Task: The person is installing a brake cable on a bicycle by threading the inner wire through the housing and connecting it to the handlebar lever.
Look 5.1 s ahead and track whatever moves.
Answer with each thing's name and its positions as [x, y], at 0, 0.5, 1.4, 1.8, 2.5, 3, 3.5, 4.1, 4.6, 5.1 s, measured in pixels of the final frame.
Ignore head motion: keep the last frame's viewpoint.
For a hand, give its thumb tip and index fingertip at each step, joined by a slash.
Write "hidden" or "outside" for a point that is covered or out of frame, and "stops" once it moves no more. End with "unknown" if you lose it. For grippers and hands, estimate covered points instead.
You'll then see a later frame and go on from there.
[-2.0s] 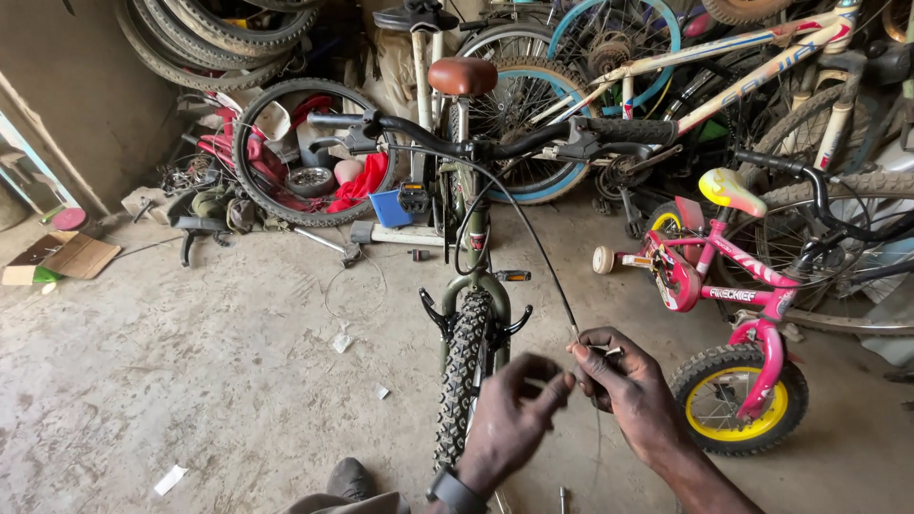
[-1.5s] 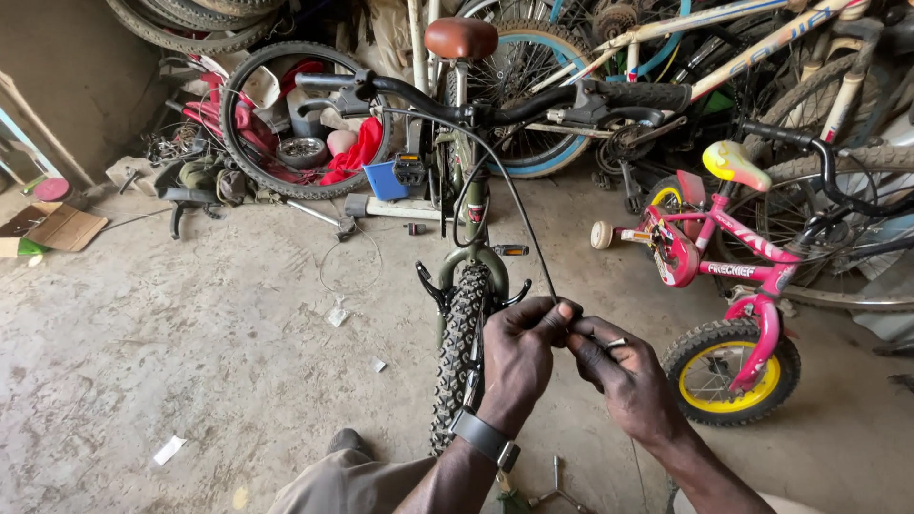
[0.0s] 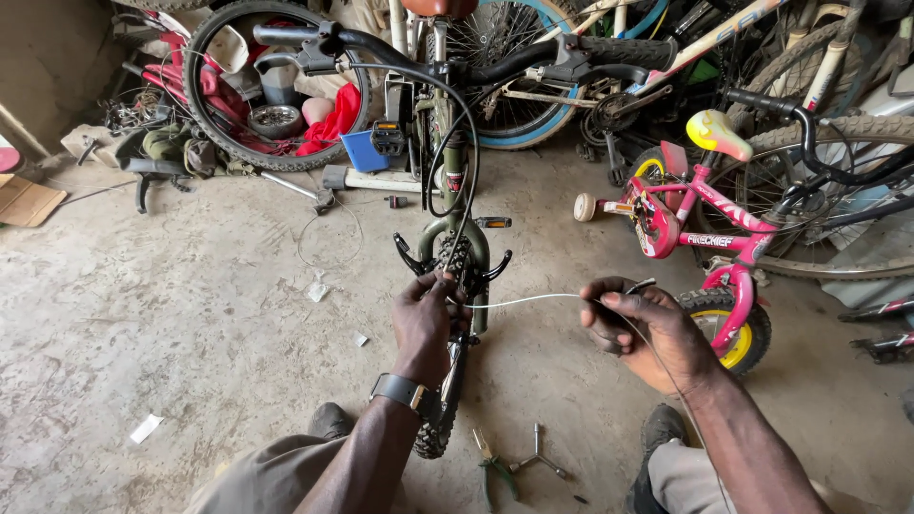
brake cable with black housing and silver inner wire: [451, 260] [410, 301] [434, 320] [435, 321] [438, 326] [443, 326] [447, 328] stops
curved metal brake noodle tube: [638, 287] [574, 301] [597, 289] [575, 295] [560, 306] [563, 310] [567, 314] [575, 331] [576, 329] [572, 323]
left hand: [443, 276]/[446, 276] [523, 298]/[535, 304] [484, 266]/[494, 268] [497, 278]/[493, 280] [493, 270]/[482, 262] [493, 271]/[482, 263] [497, 273]/[485, 266] [507, 279]/[497, 271] [517, 286]/[507, 275] [508, 280]/[496, 271]
right hand: [606, 300]/[584, 287] [543, 313]/[538, 303] [563, 302]/[553, 294] [566, 303]/[544, 284] [562, 306]/[547, 290] [561, 307]/[546, 291] [560, 310]/[546, 293] [561, 315]/[546, 301] [566, 323]/[547, 310] [579, 310]/[561, 304]

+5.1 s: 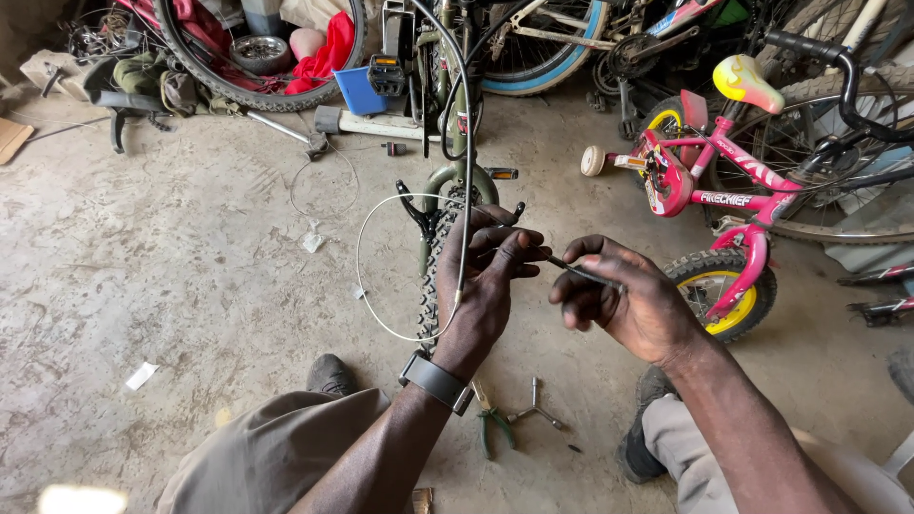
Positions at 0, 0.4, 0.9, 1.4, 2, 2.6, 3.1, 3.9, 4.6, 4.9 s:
curved metal brake noodle tube: [587, 276] [592, 239] [592, 239] [586, 243] [581, 245] [593, 282] [589, 249] [595, 246] [601, 244] [607, 245]
left hand: [524, 226]/[510, 217] [511, 223]/[495, 213] [520, 229]/[507, 228] [524, 234]/[508, 233] [528, 230]/[511, 230] [534, 241]/[519, 234] [517, 231]/[502, 229] [528, 236]/[524, 248] [529, 242]/[525, 250] [524, 234]/[522, 240]
right hand: [596, 262]/[576, 255] [578, 253]/[564, 245] [578, 248]/[566, 241] [582, 246]/[567, 244] [575, 244]/[578, 252] [573, 264]/[580, 293] [570, 256]/[559, 248] [581, 251]/[572, 250] [583, 248]/[575, 249] [588, 247]/[580, 246]

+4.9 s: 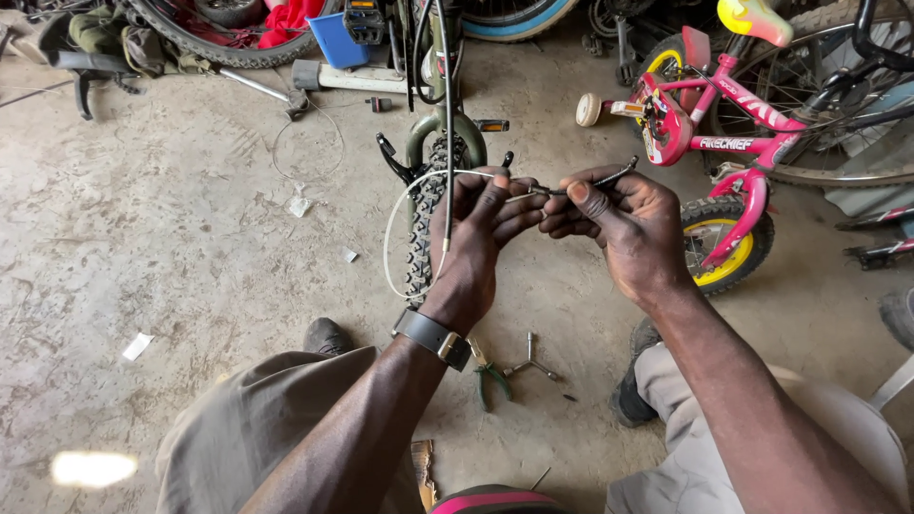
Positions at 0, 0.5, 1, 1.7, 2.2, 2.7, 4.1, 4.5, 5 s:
curved metal brake noodle tube: [597, 183] [605, 182] [607, 182] [637, 160] [623, 155] [613, 162] [626, 177] [621, 179] [614, 183]
left hand: [507, 173]/[505, 182] [520, 186]/[516, 198] [527, 178]/[521, 188] [541, 177]/[530, 187] [555, 210]/[556, 204] [551, 213]/[556, 209] [553, 220]/[559, 211] [545, 217]/[552, 211] [547, 215]/[552, 207]
right hand: [577, 186]/[569, 186] [582, 184]/[574, 184] [583, 185]/[576, 183] [612, 167]/[604, 167] [600, 175]/[593, 176] [593, 185]/[587, 189] [597, 177]/[597, 184] [585, 184]/[586, 193] [584, 186]/[584, 186]

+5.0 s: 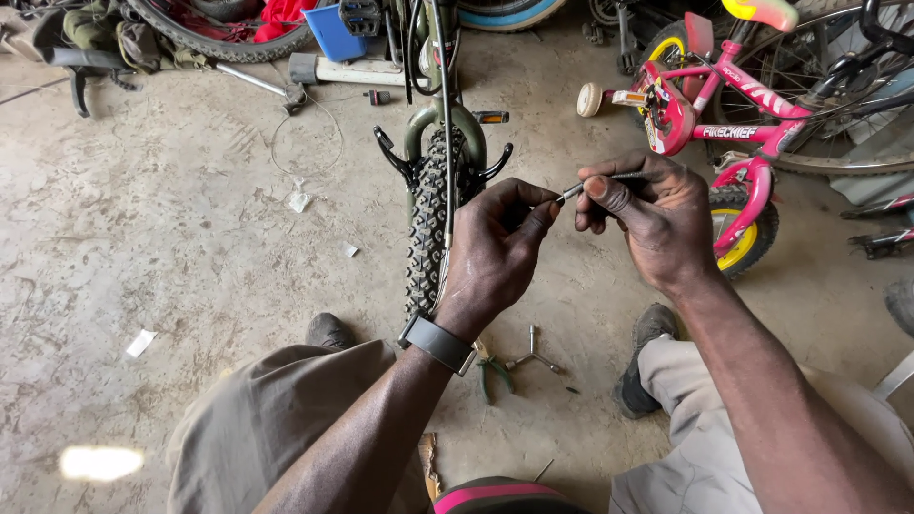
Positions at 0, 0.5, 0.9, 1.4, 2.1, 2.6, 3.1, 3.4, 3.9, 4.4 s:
brake cable with black housing and silver inner wire: [450, 223] [462, 223] [464, 223] [469, 222] [457, 222] [462, 221] [452, 221] [461, 219] [445, 225] [465, 222]
left hand: [550, 210]/[555, 202] [556, 216]/[556, 213] [548, 205]/[543, 208] [559, 216]/[557, 222] [551, 214]/[551, 209] [546, 220]/[551, 211] [552, 224]/[551, 220] [551, 218]/[550, 214] [549, 230]/[555, 220] [553, 223]/[558, 218]

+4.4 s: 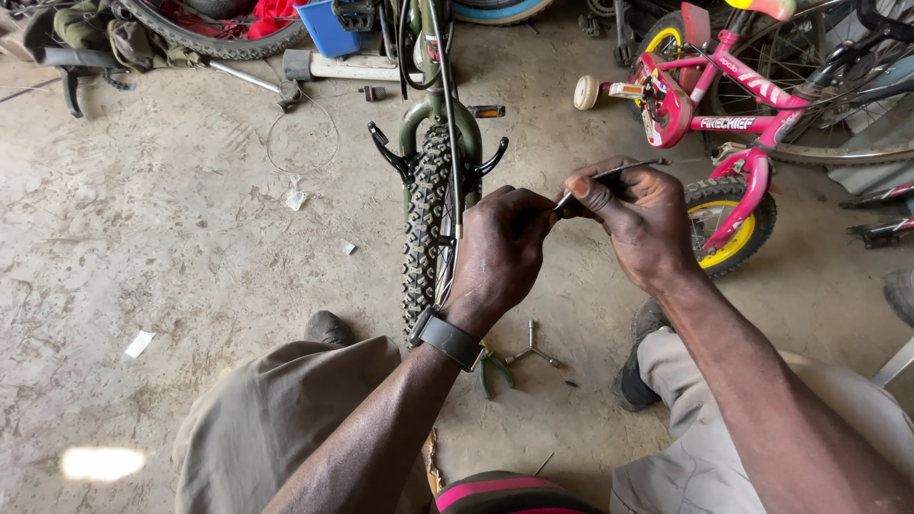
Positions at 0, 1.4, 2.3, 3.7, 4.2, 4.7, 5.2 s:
brake cable with black housing and silver inner wire: [458, 217] [444, 227] [467, 184] [447, 189] [517, 268] [432, 229] [447, 227]
curved metal brake noodle tube: [603, 174] [554, 177] [617, 167] [555, 219] [544, 267] [539, 255] [548, 263]
left hand: [548, 217]/[552, 212] [552, 195]/[557, 165] [566, 183]/[571, 211] [540, 202]/[555, 216] [521, 263]/[535, 270] [513, 237]/[526, 237] [530, 257]/[541, 259]
right hand: [567, 177]/[569, 179] [592, 170]/[574, 156] [629, 154]/[626, 145] [634, 168]/[631, 170] [774, 148]/[774, 146] [577, 227]/[565, 237] [587, 225]/[576, 227]

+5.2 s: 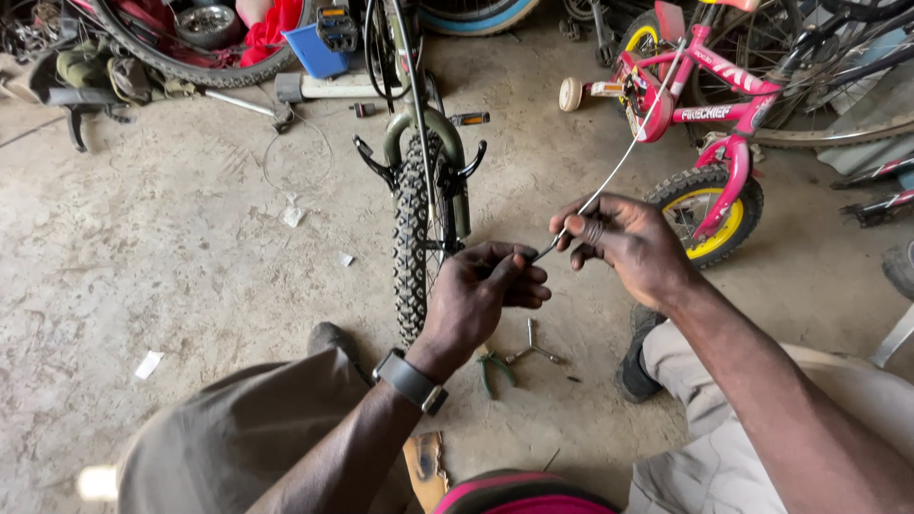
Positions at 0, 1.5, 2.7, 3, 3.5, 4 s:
brake cable with black housing and silver inner wire: [436, 228] [492, 186] [470, 165] [465, 152] [475, 179] [454, 194]
curved metal brake noodle tube: [537, 257] [531, 234] [525, 210] [513, 203] [515, 220] [512, 221]
left hand: [518, 252]/[529, 253] [501, 203]/[506, 178] [458, 172]/[507, 168] [456, 165]/[496, 175] [456, 193]/[496, 176] [479, 208]/[505, 198]
right hand: [572, 216]/[562, 220] [596, 190]/[584, 184] [587, 127]/[566, 118] [574, 135]/[558, 124] [572, 134]/[558, 108] [570, 122]/[547, 113]

